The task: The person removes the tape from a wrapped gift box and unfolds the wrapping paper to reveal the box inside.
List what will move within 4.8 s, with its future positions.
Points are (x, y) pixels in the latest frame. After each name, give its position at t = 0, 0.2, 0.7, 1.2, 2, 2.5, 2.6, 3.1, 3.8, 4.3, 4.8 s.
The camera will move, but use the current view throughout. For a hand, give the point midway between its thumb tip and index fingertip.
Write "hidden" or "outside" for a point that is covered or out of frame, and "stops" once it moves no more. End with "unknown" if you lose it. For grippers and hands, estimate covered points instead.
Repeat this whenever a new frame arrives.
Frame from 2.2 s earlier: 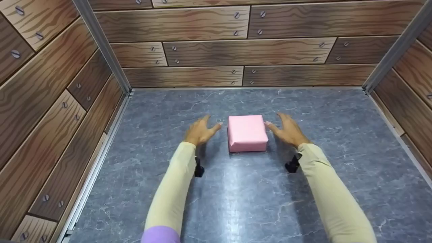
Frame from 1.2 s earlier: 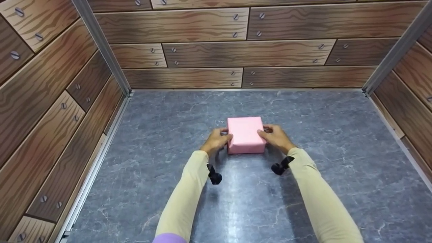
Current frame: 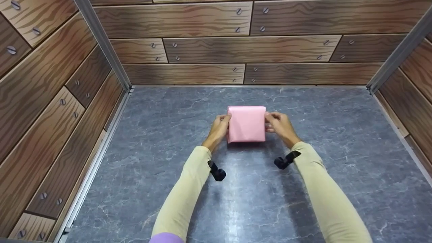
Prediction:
pink wrapped gift box: (246, 124) (246, 124) (249, 124) (247, 127) (244, 133) stops
left hand: (235, 119) (234, 117) (232, 114) (232, 118) (235, 131) (235, 132) (237, 130) (252, 134) stops
right hand: (269, 119) (271, 116) (272, 117) (268, 124) (265, 135) (267, 134) (268, 131) (261, 130) stops

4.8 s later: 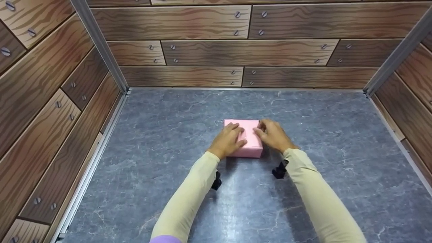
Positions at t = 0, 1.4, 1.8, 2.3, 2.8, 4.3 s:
strip of clear tape: hidden (264, 133) (270, 133) (276, 135) (280, 137) hidden
right hand: (261, 133) (272, 135) (278, 135) (284, 138) (287, 140) (273, 138)

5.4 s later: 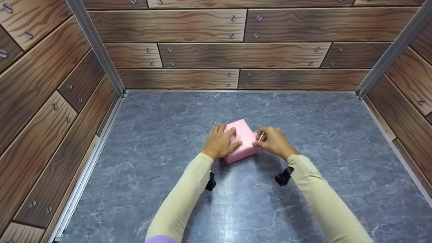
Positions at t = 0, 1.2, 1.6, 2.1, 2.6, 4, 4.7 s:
right hand: (260, 145) (256, 140) (257, 139) (250, 137) (251, 138) (251, 137) (258, 138)

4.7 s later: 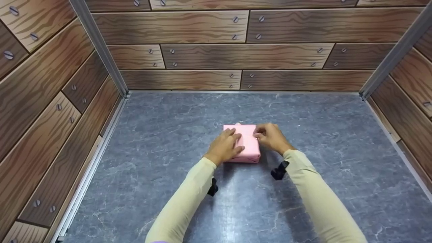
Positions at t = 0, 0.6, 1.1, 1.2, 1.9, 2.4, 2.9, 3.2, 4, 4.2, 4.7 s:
strip of clear tape: (256, 137) (261, 136) (264, 138) (264, 138) (264, 137) (266, 138) (267, 140) (267, 140) hidden hidden hidden
right hand: (260, 139) (270, 137) (272, 138) (273, 138) (274, 139) (274, 138) (274, 138) (274, 139) (275, 141) (268, 138) (251, 139)

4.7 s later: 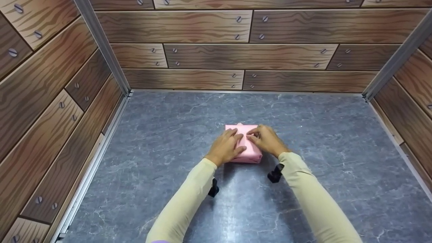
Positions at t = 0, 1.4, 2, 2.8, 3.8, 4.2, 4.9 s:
right hand: (253, 139) (262, 139) (275, 141) (276, 148) (282, 145) (266, 138) (253, 141)

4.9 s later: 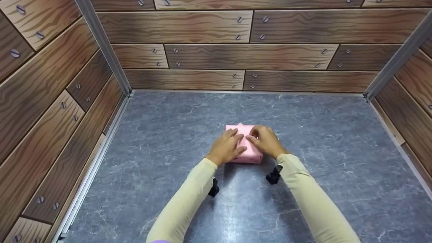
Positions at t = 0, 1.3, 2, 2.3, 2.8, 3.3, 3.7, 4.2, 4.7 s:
right hand: (254, 141) (272, 150) (270, 141) (258, 140) (270, 143) (268, 145) (272, 147) (275, 149) (278, 149)

